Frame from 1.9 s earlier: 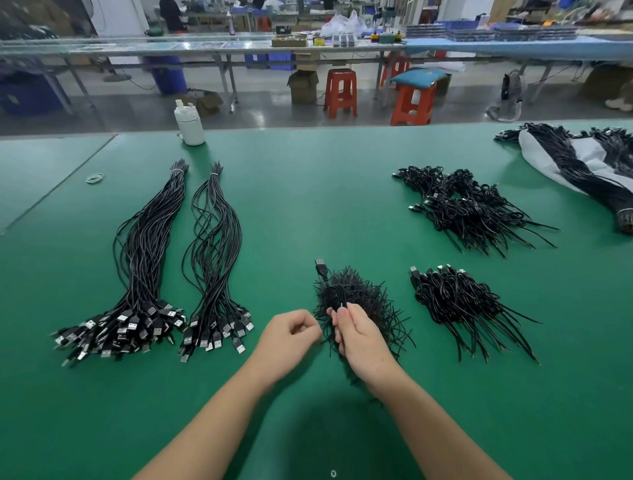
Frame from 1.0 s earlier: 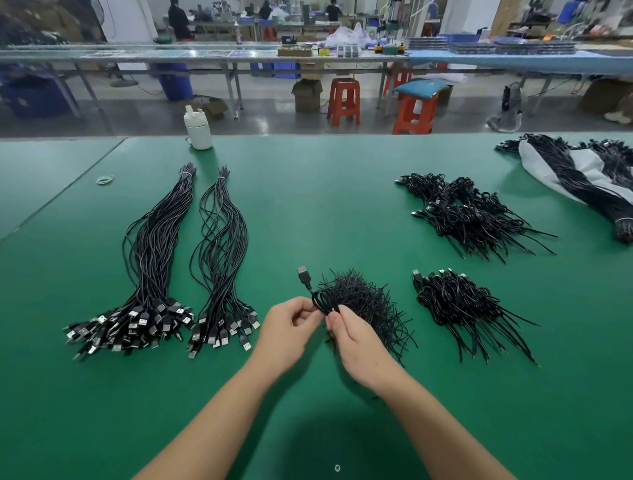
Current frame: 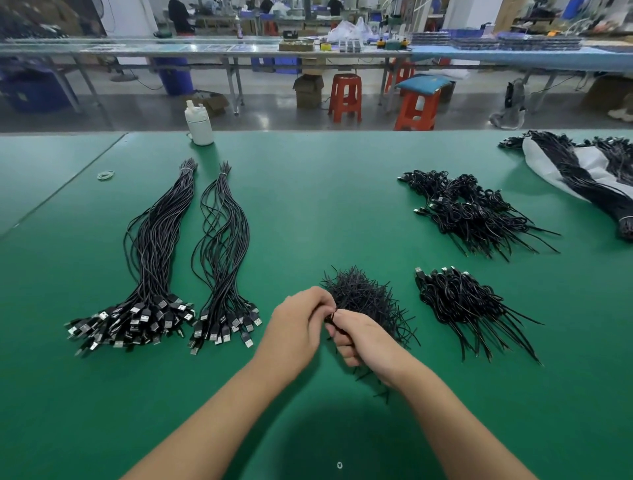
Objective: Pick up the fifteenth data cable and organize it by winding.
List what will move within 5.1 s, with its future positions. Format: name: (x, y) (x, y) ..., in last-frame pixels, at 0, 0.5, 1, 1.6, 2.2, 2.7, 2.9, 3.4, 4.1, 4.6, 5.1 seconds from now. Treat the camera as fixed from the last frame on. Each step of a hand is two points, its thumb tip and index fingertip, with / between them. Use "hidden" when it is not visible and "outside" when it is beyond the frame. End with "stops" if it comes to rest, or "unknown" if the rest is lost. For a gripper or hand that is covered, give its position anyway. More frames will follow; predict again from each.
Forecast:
black USB cable: (330, 318) (319, 321) (322, 328) (325, 339) (322, 336) (329, 320) (327, 319) (324, 315) (329, 307) (330, 318) (356, 308)
black twist tie: (333, 313) hidden hidden hidden (321, 318) (324, 311) (323, 308) (321, 308) (319, 305) (328, 314) hidden
left hand: (322, 306)/(331, 310) (317, 313)/(323, 318) (331, 323)/(328, 332) (325, 327)/(324, 332) (319, 323)/(320, 325) (320, 310)/(320, 313) (318, 309)/(321, 313) (314, 307)/(315, 313) (314, 308)/(315, 313) (310, 318)/(320, 317) (309, 317)/(308, 306)
right hand: (331, 316)/(332, 332) (321, 326)/(327, 336) (325, 331)/(329, 338) (320, 343)/(332, 343) (331, 325)/(325, 310) (330, 305)/(332, 294) (332, 307)/(329, 302) (326, 307)/(326, 329) (325, 317)/(315, 320) (331, 309)/(327, 335) (357, 302)/(360, 325)

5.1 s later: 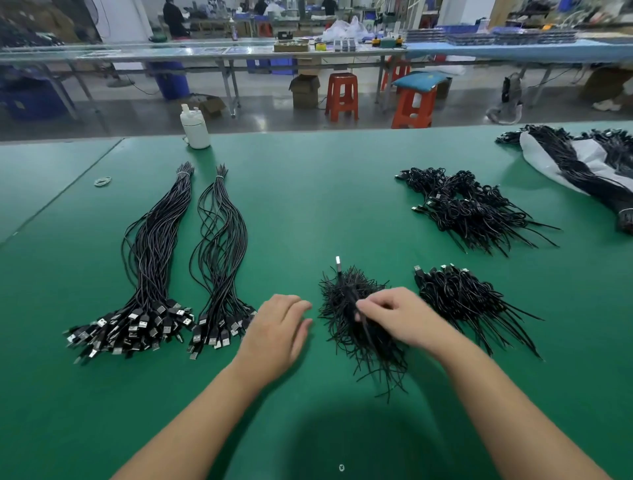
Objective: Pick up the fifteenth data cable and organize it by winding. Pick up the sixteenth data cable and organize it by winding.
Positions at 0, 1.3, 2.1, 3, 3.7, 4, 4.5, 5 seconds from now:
black USB cable: hidden hidden hidden (268, 282) (271, 267) (310, 308) (303, 326) (300, 299)
left hand: (308, 318)/(306, 307) (265, 326)/(260, 320) (215, 293)/(211, 292) (288, 336)/(295, 340) (336, 296)/(334, 292) (308, 256)/(318, 258) (308, 266)/(336, 271) (261, 229)/(280, 245)
right hand: (355, 303)/(359, 326) (401, 303)/(404, 312) (396, 304)/(400, 314) (398, 303)/(401, 314) (343, 306)/(339, 272) (324, 281)/(327, 303) (315, 287)/(302, 312) (318, 295)/(330, 321)

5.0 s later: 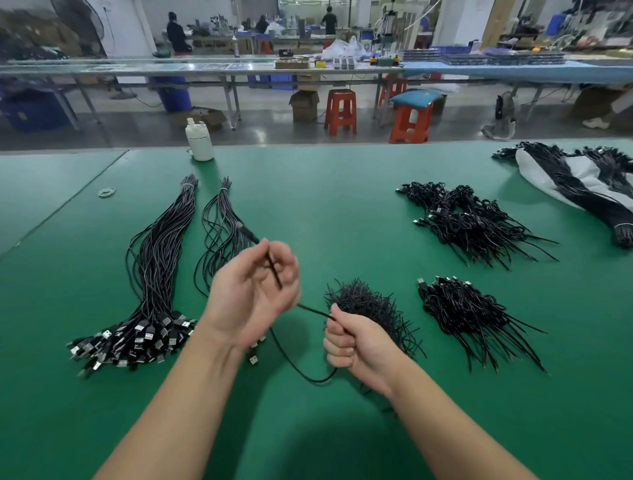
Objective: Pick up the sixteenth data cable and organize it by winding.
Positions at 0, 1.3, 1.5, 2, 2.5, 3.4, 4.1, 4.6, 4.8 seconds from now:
black USB cable: (312, 311) (309, 324) (289, 315) (307, 318) (294, 317) (317, 332) (321, 325) (328, 335) (334, 332)
left hand: (275, 242)/(295, 258) (307, 327)/(320, 344) (277, 285)/(304, 285) (305, 327)/(314, 344) (289, 289)/(309, 296) (324, 316)/(340, 342) (327, 313)/(307, 324) (331, 321)/(325, 331) (338, 318)/(331, 331)
right hand: (327, 307)/(340, 333) (317, 319)/(329, 342) (308, 333)/(321, 357) (326, 308)/(329, 325) (311, 342)/(304, 363) (304, 352)/(317, 342) (327, 331)/(332, 336) (322, 345)/(314, 330) (333, 339)/(336, 343)

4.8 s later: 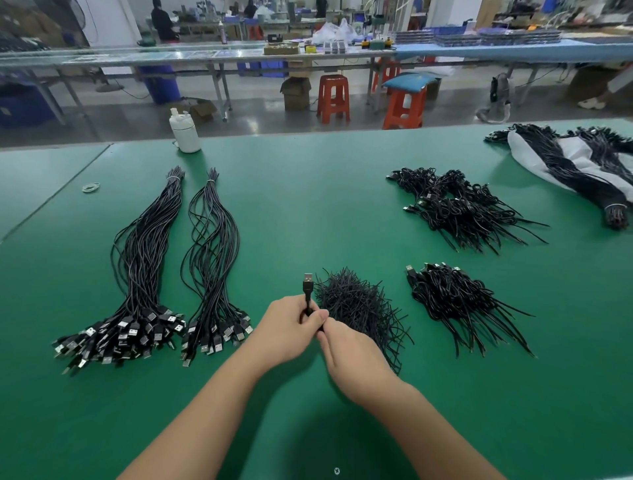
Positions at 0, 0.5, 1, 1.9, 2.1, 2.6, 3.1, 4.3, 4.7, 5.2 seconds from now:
black USB cable: (318, 323) (378, 306) (371, 311) (339, 305) (336, 303) (326, 309) (322, 328) (317, 338) (322, 334) (331, 329)
left hand: (323, 308)/(316, 321) (341, 336)/(324, 338) (323, 320)/(317, 330) (318, 339)/(320, 343) (307, 325)/(308, 329) (317, 326)/(322, 325) (315, 320)/(323, 322) (318, 326)/(315, 336) (303, 364)/(311, 356) (317, 320)/(319, 317)
right hand: (318, 329)/(321, 333) (377, 311)/(378, 333) (373, 316)/(373, 339) (335, 316)/(325, 331) (333, 317)/(325, 330) (327, 318)/(324, 330) (324, 331)/(327, 346) (315, 341)/(321, 342) (324, 343)/(324, 343) (325, 316)/(316, 329)

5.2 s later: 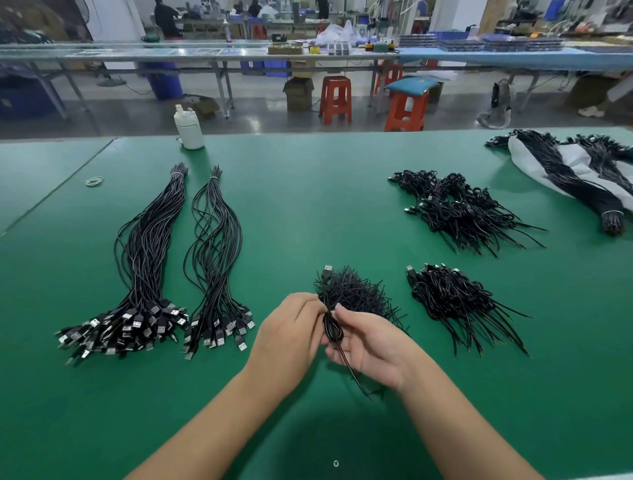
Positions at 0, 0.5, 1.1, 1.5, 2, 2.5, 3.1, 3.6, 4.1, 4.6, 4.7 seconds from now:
black USB cable: (333, 325) (332, 327) (328, 310) (337, 321) (332, 312) (331, 310) (341, 324) (333, 309) (339, 323) (454, 273) (469, 271)
left hand: (320, 315)/(321, 313) (319, 317)/(319, 318) (316, 310)/(318, 308) (323, 314)/(320, 318) (317, 311)/(320, 309) (313, 312)/(317, 311) (327, 317)/(325, 320) (323, 306)/(323, 309) (322, 317)/(329, 310) (278, 322)/(276, 311) (276, 324)/(274, 314)
right hand: (328, 311)/(319, 324) (325, 318)/(320, 325) (327, 301)/(323, 307) (334, 304)/(328, 303) (330, 308)/(329, 308) (330, 316)/(321, 301) (340, 305)/(331, 305) (333, 305)/(330, 316) (335, 314)/(330, 335) (447, 263)/(445, 268) (466, 261)/(465, 272)

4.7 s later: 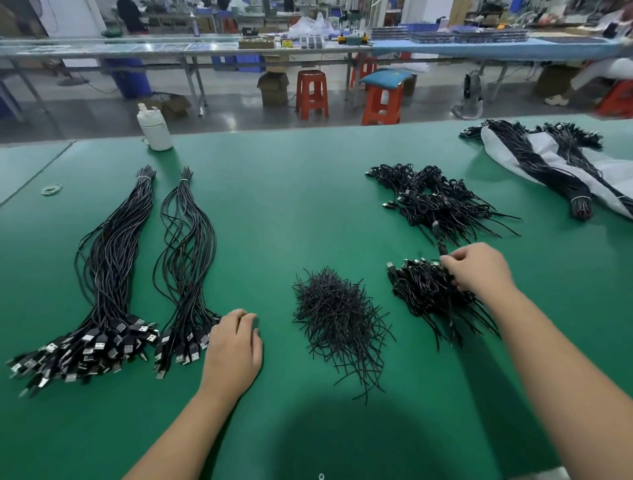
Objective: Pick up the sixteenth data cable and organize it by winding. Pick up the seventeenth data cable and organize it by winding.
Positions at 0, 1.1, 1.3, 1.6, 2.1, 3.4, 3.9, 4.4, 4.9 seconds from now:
black USB cable: (448, 265) (427, 289) hidden hidden hidden hidden hidden hidden hidden
black USB cable: hidden hidden hidden hidden hidden (247, 281) (246, 285) (274, 315) (289, 408)
left hand: (253, 333)/(252, 323) (248, 333)/(250, 327) (221, 309)/(219, 297) (184, 306)/(174, 315) (187, 300)/(183, 306) (323, 306)/(322, 292) (297, 288)/(310, 283) (272, 268)/(301, 263) (288, 328)/(292, 365)
right hand: (444, 255)/(444, 267) (380, 309)/(380, 307) (380, 309)/(379, 308) (381, 309)/(379, 309) (379, 310)/(378, 310) (310, 307)/(294, 276) (295, 296)/(280, 305) (288, 310)/(281, 332) (297, 313)/(300, 332)

